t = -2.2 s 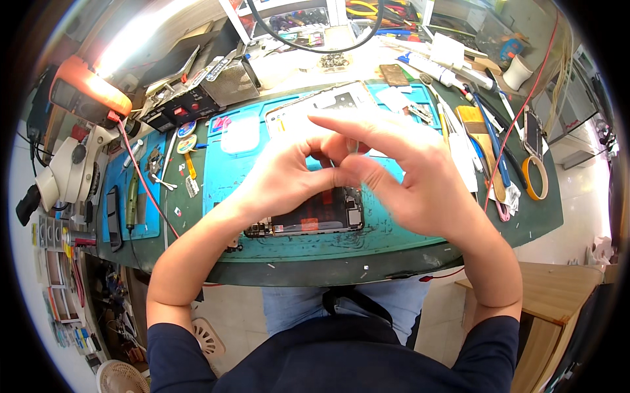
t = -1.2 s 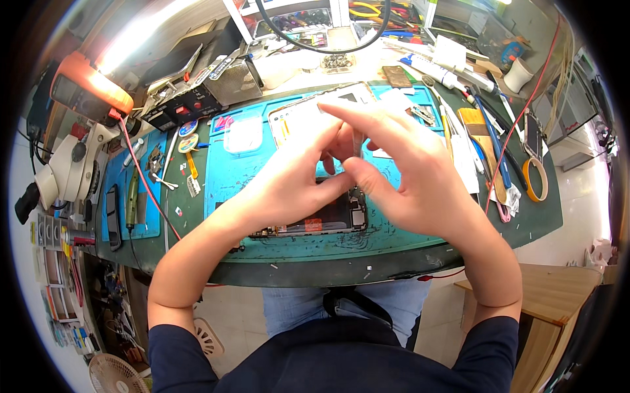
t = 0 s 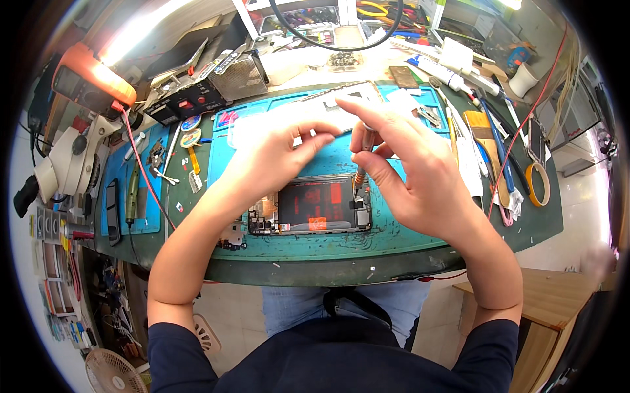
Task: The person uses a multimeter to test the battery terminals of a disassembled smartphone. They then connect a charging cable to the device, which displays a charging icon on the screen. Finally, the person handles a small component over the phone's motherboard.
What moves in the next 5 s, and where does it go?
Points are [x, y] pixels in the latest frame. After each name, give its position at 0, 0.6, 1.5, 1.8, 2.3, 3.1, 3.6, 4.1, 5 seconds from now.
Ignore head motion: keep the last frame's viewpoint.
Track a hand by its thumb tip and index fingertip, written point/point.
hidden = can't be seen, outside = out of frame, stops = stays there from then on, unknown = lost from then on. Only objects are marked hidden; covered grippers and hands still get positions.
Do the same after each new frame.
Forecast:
precision screwdriver: [365, 155] [355, 174] [367, 166] [365, 168] [354, 167] [356, 175] [361, 172] [360, 164] [372, 160]
left hand: [323, 144]/[328, 132] [351, 187]/[355, 177] [362, 197]/[363, 177] [363, 193]/[367, 168] [365, 188]/[357, 177] [379, 191]/[370, 150] [374, 201]/[362, 171] [374, 202]/[363, 159] [320, 122]/[326, 108]
right hand: [367, 152]/[342, 100] [357, 180]/[335, 144] [356, 175]/[331, 135] [357, 166]/[322, 128] [353, 169]/[321, 126] [358, 167]/[341, 123] [373, 167]/[346, 118] [367, 162]/[336, 110] [368, 153]/[352, 101]

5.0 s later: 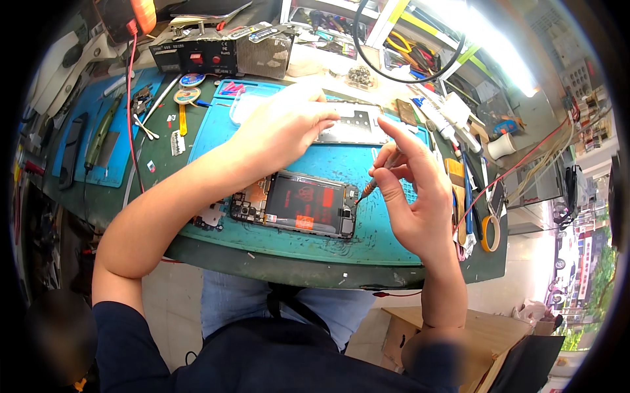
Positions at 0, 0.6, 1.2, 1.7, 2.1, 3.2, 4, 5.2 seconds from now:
precision screwdriver: [378, 177] [382, 181] [385, 183] [377, 183] [379, 183] [385, 177] [377, 189] [383, 194]
left hand: [328, 126]/[338, 115] [373, 202]/[370, 186] [374, 197]/[383, 155] [373, 201]/[380, 169] [375, 204]/[378, 174] [362, 210]/[353, 188] [324, 133]/[329, 124] [372, 220]/[362, 205]
right hand: [375, 170]/[381, 121] [380, 180]/[374, 140] [383, 172]/[391, 130] [385, 176]/[382, 129] [389, 177]/[382, 131] [384, 172]/[400, 115] [372, 184]/[369, 136] [376, 200]/[370, 158]

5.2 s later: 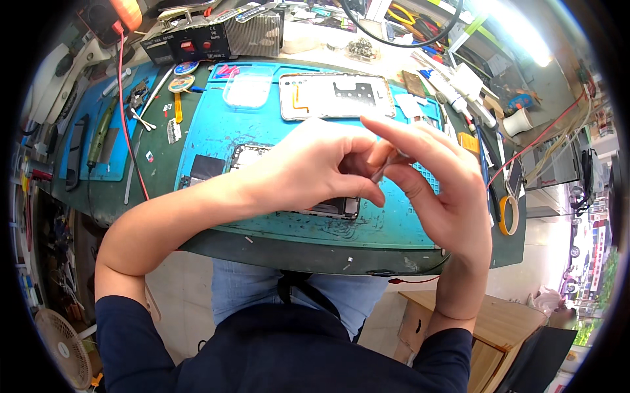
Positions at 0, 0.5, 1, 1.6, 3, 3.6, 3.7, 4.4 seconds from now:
precision screwdriver: [384, 167] [387, 166] [382, 168] [381, 165] [365, 170] [358, 192] [359, 189] hidden
left hand: [377, 198]/[365, 183] [367, 193]/[368, 157] [362, 191]/[362, 161] [362, 196]/[360, 160] [321, 122]/[338, 109] [336, 209]/[343, 193] [336, 211]/[344, 195] [349, 217]/[353, 204]
right hand: [377, 175]/[366, 127] [380, 166]/[366, 112] [386, 181]/[366, 123] [375, 176]/[360, 114] [360, 179]/[345, 126] [346, 201]/[332, 163] [348, 201]/[334, 162] [353, 208]/[338, 163]

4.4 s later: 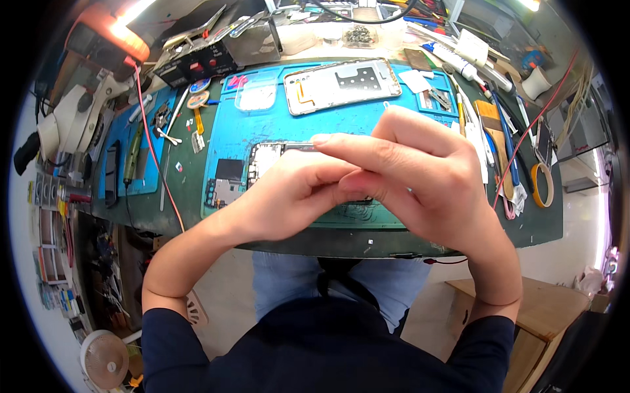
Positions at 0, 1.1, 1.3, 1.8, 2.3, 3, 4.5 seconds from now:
motherboard cover plate with black flap: [226, 186] [226, 186] [226, 186] [226, 186] [230, 190] [222, 192] [234, 87]
left hand: [361, 197]/[364, 185] [378, 194]/[379, 176] [385, 191]/[378, 169] [383, 195]/[374, 166] [233, 209]/[219, 181] [224, 213]/[201, 185] [347, 175]/[351, 162]
right hand: [354, 184]/[325, 140] [377, 170]/[352, 132] [370, 167]/[352, 122] [370, 167]/[350, 127] [378, 166]/[352, 130] [377, 175]/[348, 132] [379, 173]/[352, 114]

